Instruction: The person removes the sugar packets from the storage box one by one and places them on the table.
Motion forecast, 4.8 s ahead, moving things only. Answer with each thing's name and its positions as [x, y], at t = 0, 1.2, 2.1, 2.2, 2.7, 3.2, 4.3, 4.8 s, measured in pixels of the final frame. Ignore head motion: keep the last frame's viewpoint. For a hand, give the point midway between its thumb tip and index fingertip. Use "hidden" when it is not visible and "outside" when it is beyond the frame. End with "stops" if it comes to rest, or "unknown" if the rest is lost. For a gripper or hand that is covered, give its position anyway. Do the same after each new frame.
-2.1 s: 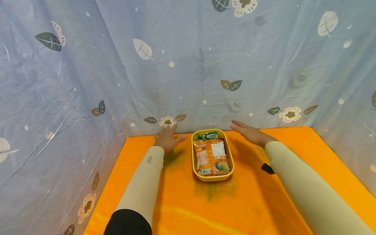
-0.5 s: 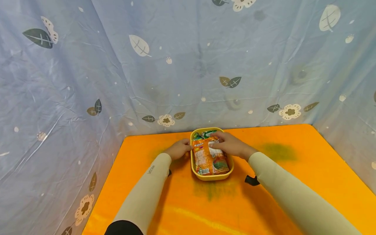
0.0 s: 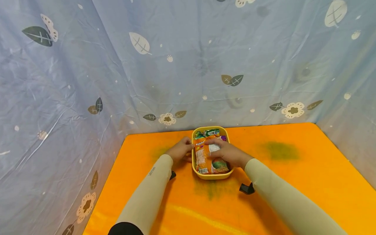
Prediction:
orange candy packet: [210, 155] [221, 140] [234, 137] [236, 137] [242, 136] [247, 136] [246, 143] [246, 144]
right hand: [208, 149] [222, 135] [237, 129] [239, 129] [246, 128] [252, 128] [252, 134] [262, 133]

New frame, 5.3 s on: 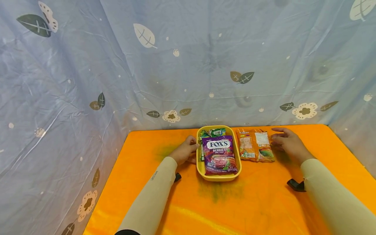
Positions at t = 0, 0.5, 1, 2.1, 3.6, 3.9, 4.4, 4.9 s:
purple Fox's berries candy packet: [220, 155] [220, 155] [220, 155] [220, 155] [216, 157] [216, 158] [215, 159] [214, 161]
right hand: [275, 132] [271, 130] [263, 129] [243, 129] [219, 143] [219, 144] [213, 150] [211, 158]

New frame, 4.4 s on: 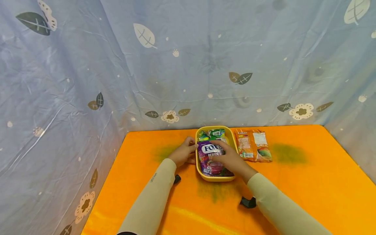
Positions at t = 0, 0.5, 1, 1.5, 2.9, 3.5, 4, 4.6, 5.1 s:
purple Fox's berries candy packet: [213, 159] [212, 160] [213, 159] [214, 158] [216, 148] [221, 144] [235, 142] [248, 141] [260, 139]
right hand: [211, 149] [209, 157] [208, 159] [210, 154] [223, 142] [228, 139] [243, 137] [257, 136] [271, 133]

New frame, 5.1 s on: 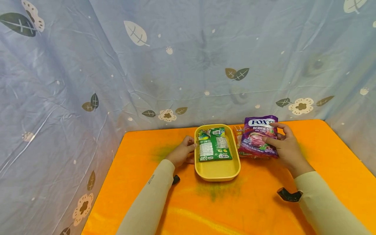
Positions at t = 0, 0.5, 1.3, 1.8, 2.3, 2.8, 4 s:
purple Fox's berries candy packet: [259, 136] [270, 137] [279, 136] [285, 138] [284, 138] [282, 141] [282, 145]
right hand: [270, 130] [279, 131] [291, 131] [295, 132] [293, 132] [291, 134] [301, 132]

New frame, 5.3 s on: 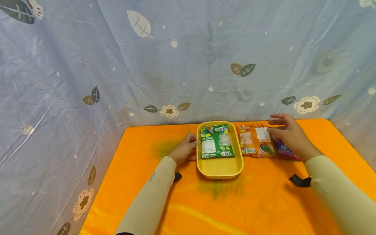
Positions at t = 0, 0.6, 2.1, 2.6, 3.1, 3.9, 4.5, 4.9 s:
right hand: [271, 121] [248, 123] [219, 137] [221, 137] [223, 135] [219, 137] [220, 136] [221, 134]

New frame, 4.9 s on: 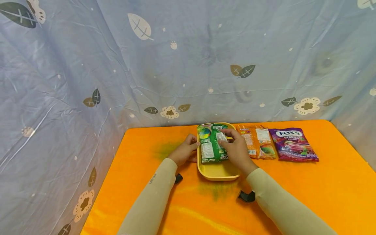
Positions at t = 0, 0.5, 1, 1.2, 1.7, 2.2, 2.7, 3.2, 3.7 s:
green candy packet: [214, 143] [216, 140] [223, 141] [226, 141] [241, 140] [254, 143] [267, 149] [269, 164] [265, 174]
right hand: [221, 135] [224, 132] [231, 132] [235, 132] [251, 132] [265, 135] [280, 141] [281, 155] [274, 164]

